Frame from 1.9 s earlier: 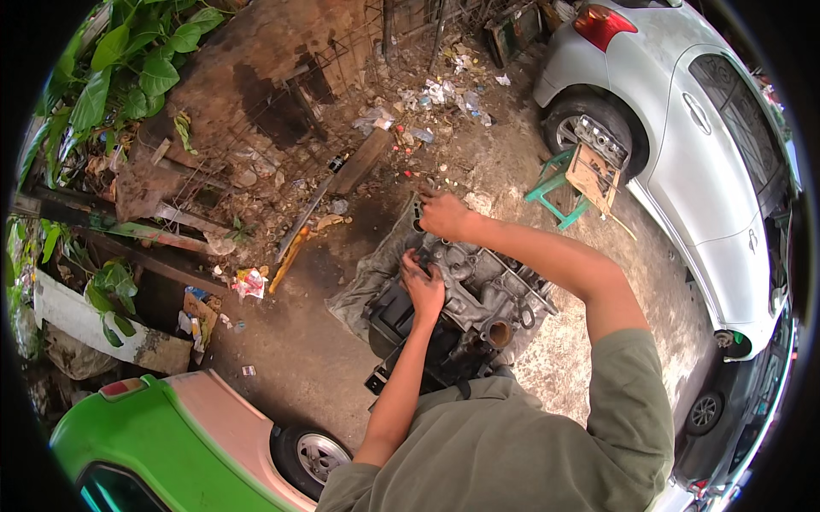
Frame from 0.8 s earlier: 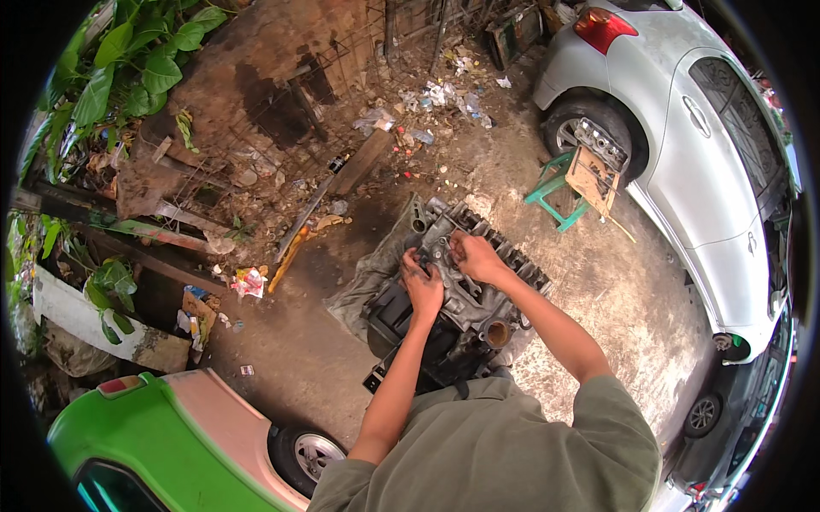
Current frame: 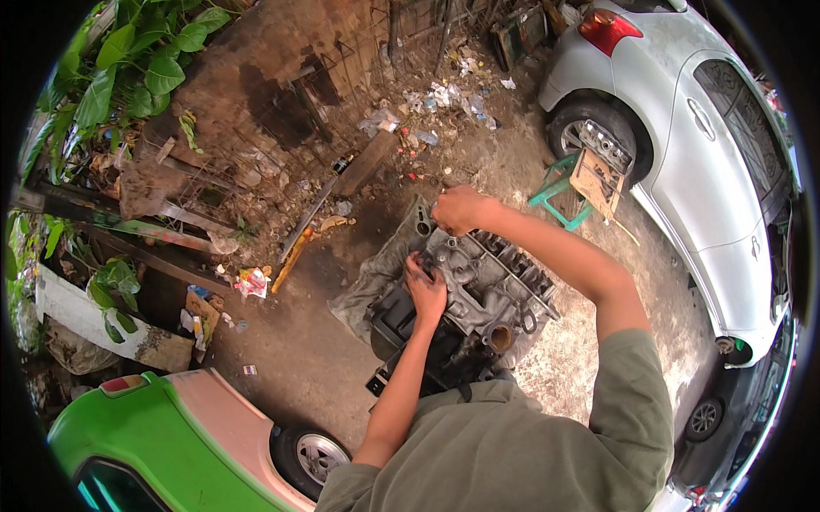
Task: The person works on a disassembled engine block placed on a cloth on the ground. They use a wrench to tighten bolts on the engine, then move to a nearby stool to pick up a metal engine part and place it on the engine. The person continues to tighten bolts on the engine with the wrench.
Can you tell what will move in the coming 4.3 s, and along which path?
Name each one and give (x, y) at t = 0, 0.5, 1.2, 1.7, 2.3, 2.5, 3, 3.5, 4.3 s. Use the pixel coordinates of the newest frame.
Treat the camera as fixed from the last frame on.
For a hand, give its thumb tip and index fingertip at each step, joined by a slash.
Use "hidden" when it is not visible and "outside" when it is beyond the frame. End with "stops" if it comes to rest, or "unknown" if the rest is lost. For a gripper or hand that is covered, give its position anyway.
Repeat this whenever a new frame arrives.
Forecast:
silver combination wrench: (447, 223) (440, 221) (441, 221) (459, 226) (471, 229) (462, 221) (446, 222) (464, 256) (444, 220)
right hand: (457, 230)/(452, 226) (444, 229)/(442, 227) (442, 235)/(437, 230) (456, 235)/(455, 231) (468, 229)/(465, 221) (467, 229)/(459, 226) (447, 230)/(446, 228) (460, 252)/(460, 243) (450, 229)/(449, 223)

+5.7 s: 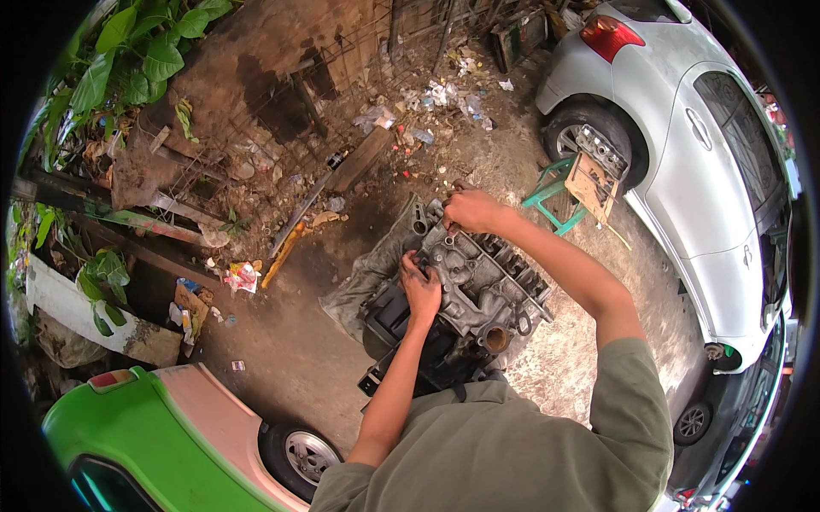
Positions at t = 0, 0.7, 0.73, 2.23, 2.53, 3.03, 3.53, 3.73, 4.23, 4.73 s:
silver combination wrench: (456, 218) (467, 232) (470, 237) (448, 217) (473, 243) (473, 227) (460, 203) (476, 203) (447, 218) (431, 224)
right hand: (458, 230)/(453, 228) (459, 240)/(459, 239) (463, 244)/(462, 242) (452, 224)/(453, 222) (477, 252)/(473, 246) (491, 234)/(475, 222) (469, 208)/(470, 199) (482, 195)/(485, 192) (431, 189)/(440, 201) (411, 206)/(418, 214)

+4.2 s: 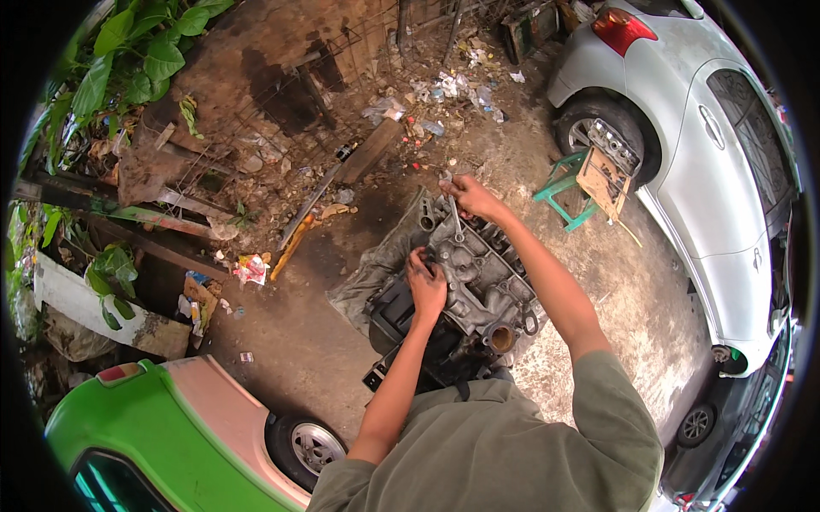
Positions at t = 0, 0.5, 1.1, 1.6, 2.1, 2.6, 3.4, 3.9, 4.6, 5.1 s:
silver combination wrench: (455, 214) (438, 219) (435, 218) (434, 219) (451, 217) (480, 260) (446, 215) (442, 214) (477, 260) (465, 212)
right hand: (438, 184)/(448, 196) (419, 201)/(425, 210) (414, 206)/(415, 207) (412, 205)/(420, 209) (442, 191)/(440, 190) (494, 267)/(493, 270) (428, 192)/(440, 202) (422, 194)/(429, 199) (488, 269)/(491, 276) (465, 180)/(469, 193)

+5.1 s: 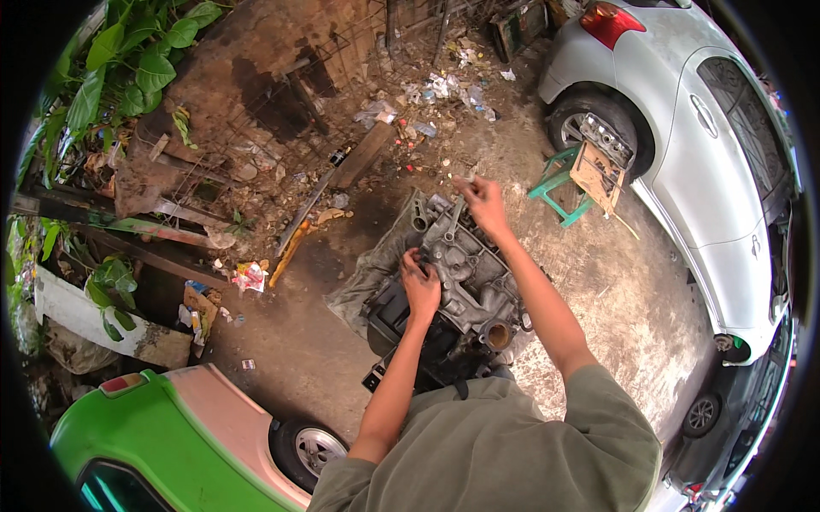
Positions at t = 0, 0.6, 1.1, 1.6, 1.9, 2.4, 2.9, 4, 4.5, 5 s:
silver combination wrench: (457, 211) (435, 214) (454, 216) (476, 253) (468, 218) (439, 215) (442, 214) (457, 209) (436, 215) (434, 216)
left hand: (427, 265)/(416, 251) (426, 265)/(416, 252) (429, 266)/(416, 253) (428, 266)/(417, 252) (427, 265)/(416, 251) (429, 264)/(427, 247) (442, 262)/(441, 244) (441, 261)/(428, 240) (442, 261)/(442, 244) (443, 262)/(444, 247)
right hand: (456, 179)/(460, 193) (415, 194)/(428, 201) (451, 193)/(453, 191) (482, 245)/(486, 252) (470, 187)/(472, 195) (428, 194)/(430, 192) (430, 189)/(434, 189) (458, 174)/(456, 180) (414, 191)/(429, 200) (412, 196)/(424, 202)

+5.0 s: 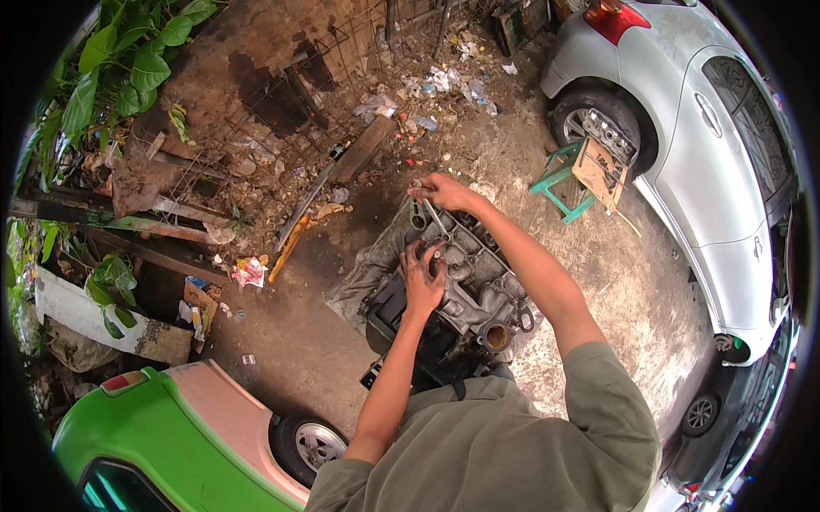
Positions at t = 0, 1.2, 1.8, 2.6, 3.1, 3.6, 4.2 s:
silver combination wrench: (433, 214) (463, 206) (435, 213) (474, 243) (474, 228) (438, 211) (432, 217)
right hand: (411, 193)/(423, 199) (462, 173)/(468, 186) (414, 193)/(430, 197) (490, 247)/(492, 246) (494, 214)/(492, 223) (422, 183)/(433, 190) (406, 194)/(418, 197)

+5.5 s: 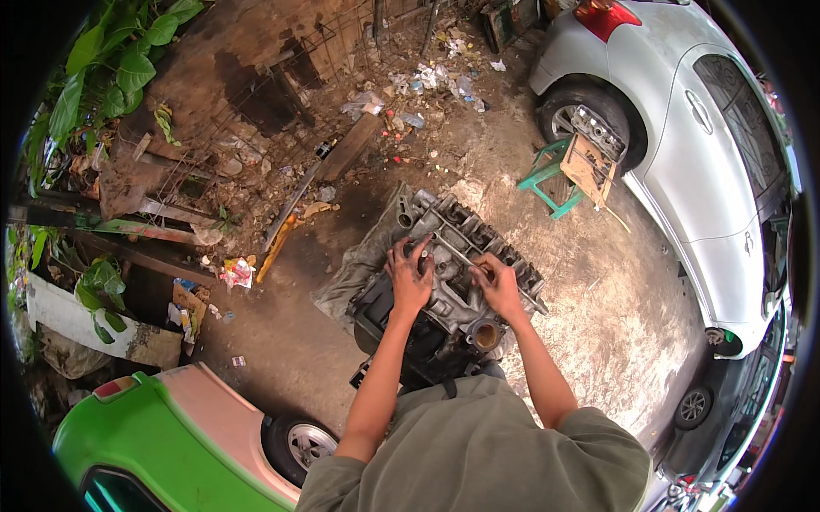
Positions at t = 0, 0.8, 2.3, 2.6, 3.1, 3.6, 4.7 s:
silver combination wrench: (460, 255) (428, 211) (458, 258) (458, 233) (427, 205) (421, 212) (463, 230)
right hand: (477, 263)/(478, 265) (412, 180)/(423, 192) (474, 270)/(478, 267) (480, 229)/(478, 234) (414, 179)/(421, 183) (401, 191)/(408, 190) (484, 220)/(483, 231)

